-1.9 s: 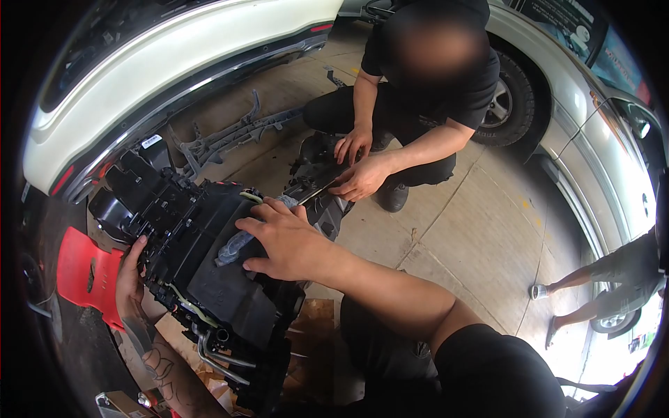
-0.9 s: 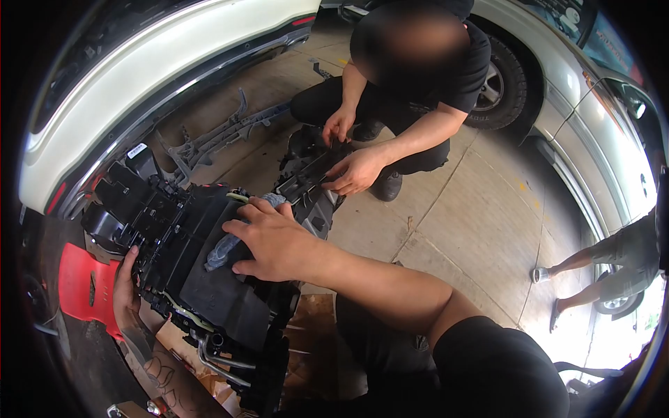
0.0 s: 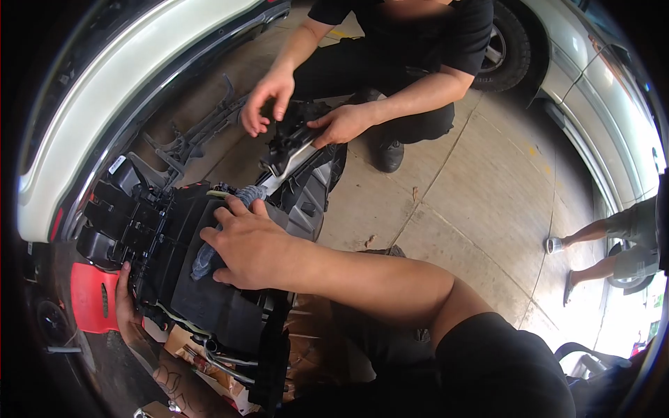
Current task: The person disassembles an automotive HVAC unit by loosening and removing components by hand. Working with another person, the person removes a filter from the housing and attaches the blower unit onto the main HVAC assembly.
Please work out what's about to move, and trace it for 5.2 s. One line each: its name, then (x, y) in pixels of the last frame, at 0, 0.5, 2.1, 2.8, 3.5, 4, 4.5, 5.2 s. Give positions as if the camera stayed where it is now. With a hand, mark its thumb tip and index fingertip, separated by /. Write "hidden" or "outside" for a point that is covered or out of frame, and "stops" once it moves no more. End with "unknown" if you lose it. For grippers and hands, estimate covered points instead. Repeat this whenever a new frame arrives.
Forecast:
left hand: (124, 263)/(136, 260) (124, 265)/(135, 260) (124, 266)/(132, 262) (115, 284)/(118, 282) (111, 272)/(113, 272) (115, 270)/(117, 271) (113, 271)/(117, 274) (117, 274)/(116, 277)
right hand: (225, 278)/(209, 236) (222, 278)/(208, 237) (263, 163)/(251, 156) (259, 237)/(245, 203) (265, 252)/(248, 223) stops

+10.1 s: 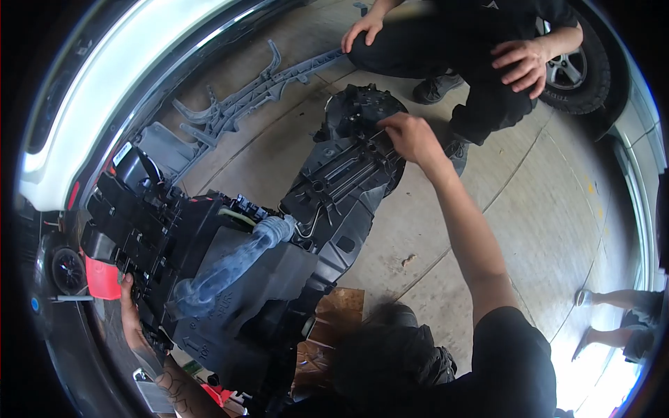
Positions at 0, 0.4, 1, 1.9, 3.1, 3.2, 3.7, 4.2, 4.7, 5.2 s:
black automotive HVAC assembly: (217, 266) (221, 266) (225, 257) (178, 335) (180, 334) (183, 327) (173, 330) (171, 334) (171, 322) (177, 311)
left hand: (124, 274)/(131, 269) (126, 273)/(134, 270) (132, 269)/(140, 262) (127, 284)/(141, 262) (124, 286)/(141, 258) (131, 271)/(146, 249) (122, 287)/(134, 252) (123, 295)/(138, 266) (125, 289)/(142, 269) (128, 280)/(142, 262)
right hand: (390, 129)/(383, 124) (390, 134)/(385, 128) (393, 161)/(386, 137) (223, 386)/(190, 371) (217, 378)/(208, 375) (218, 377)/(207, 374) (220, 381)/(212, 378) (218, 380)/(212, 376) (215, 387)/(214, 380) (215, 388)/(214, 379)

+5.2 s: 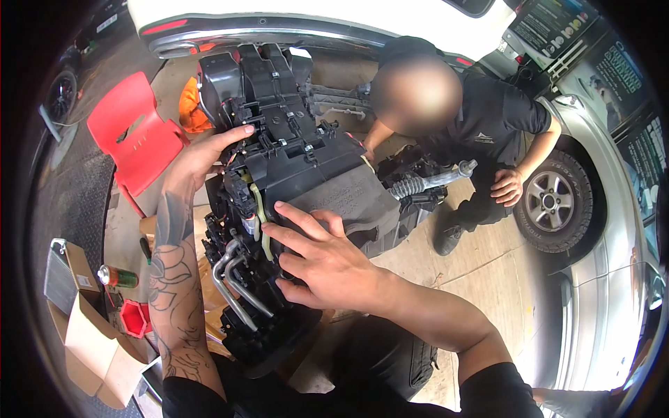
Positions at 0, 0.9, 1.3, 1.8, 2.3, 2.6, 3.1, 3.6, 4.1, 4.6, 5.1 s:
black automotive HVAC assembly: (303, 190) (286, 196) (282, 191) (283, 177) (280, 158) (274, 179) (294, 194) (319, 191) (319, 189) (312, 190) (287, 189)
left hand: (252, 129)/(245, 133) (253, 128)/(254, 135) (249, 128)/(257, 137) (249, 132)/(261, 128) (254, 134)/(251, 134) (248, 134)/(259, 134) (252, 133)/(249, 136) stops
right hand: (285, 282)/(297, 270) (327, 174)/(312, 148) (310, 144)/(303, 123) (297, 132)/(290, 113) (280, 89)/(283, 71) (260, 98)/(269, 75) (280, 243)/(285, 189) (272, 253)/(286, 196) (271, 253)/(286, 196) (269, 254)/(283, 195) (316, 170)/(341, 135)

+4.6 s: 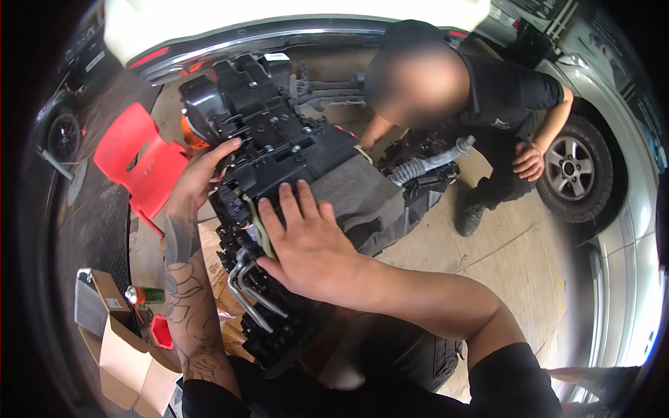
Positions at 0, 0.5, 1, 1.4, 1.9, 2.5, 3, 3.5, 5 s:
black automotive HVAC assembly: (303, 188) (283, 191) (284, 197) (281, 175) (299, 167) (312, 213) (320, 238) (326, 237) (245, 231)
left hand: (237, 141)/(237, 149) (239, 141)/(236, 147) (240, 135)/(236, 135) (229, 137)/(217, 152) (238, 171)/(206, 170) (247, 209)/(209, 198) (284, 279)/(256, 260) (248, 290)/(227, 266) (215, 305)/(259, 310)
right hand: (264, 257)/(269, 199) (299, 168)/(320, 129) (325, 151)/(355, 130) (325, 174)/(348, 137) (326, 183)/(349, 146) (382, 314)/(386, 318) (385, 314)/(366, 315) (386, 318)/(367, 317) (285, 197)/(330, 217)

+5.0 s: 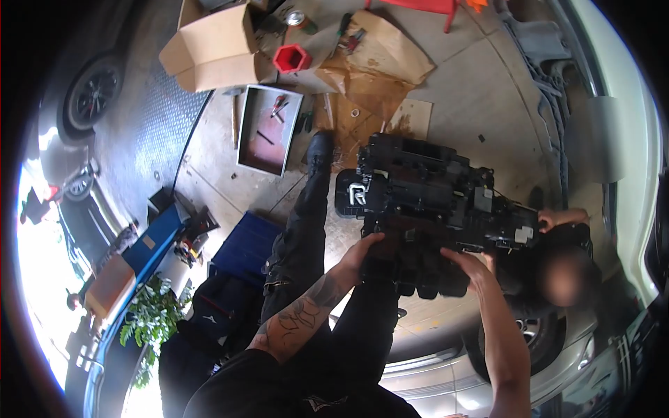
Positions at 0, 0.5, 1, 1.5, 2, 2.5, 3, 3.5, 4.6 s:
black automotive HVAC assembly: (426, 209) (415, 226) (420, 223) (434, 209) (448, 205) (448, 201) (447, 189) (447, 184) (454, 189)
left hand: (387, 243)/(389, 237) (348, 148)/(338, 157) (427, 129)/(412, 136) (452, 105)/(422, 102) (506, 102)/(468, 91) (523, 119)/(503, 95) (515, 117)/(497, 91) (516, 132)/(495, 92) (527, 133)/(511, 86)
right hand: (444, 249)/(440, 251) (437, 330)/(446, 309) (418, 343)/(436, 313) (407, 324)/(413, 313) (396, 302)/(403, 293) (386, 274)/(391, 266) (383, 256)/(391, 244) (382, 254)/(388, 244) (386, 255)/(395, 242)

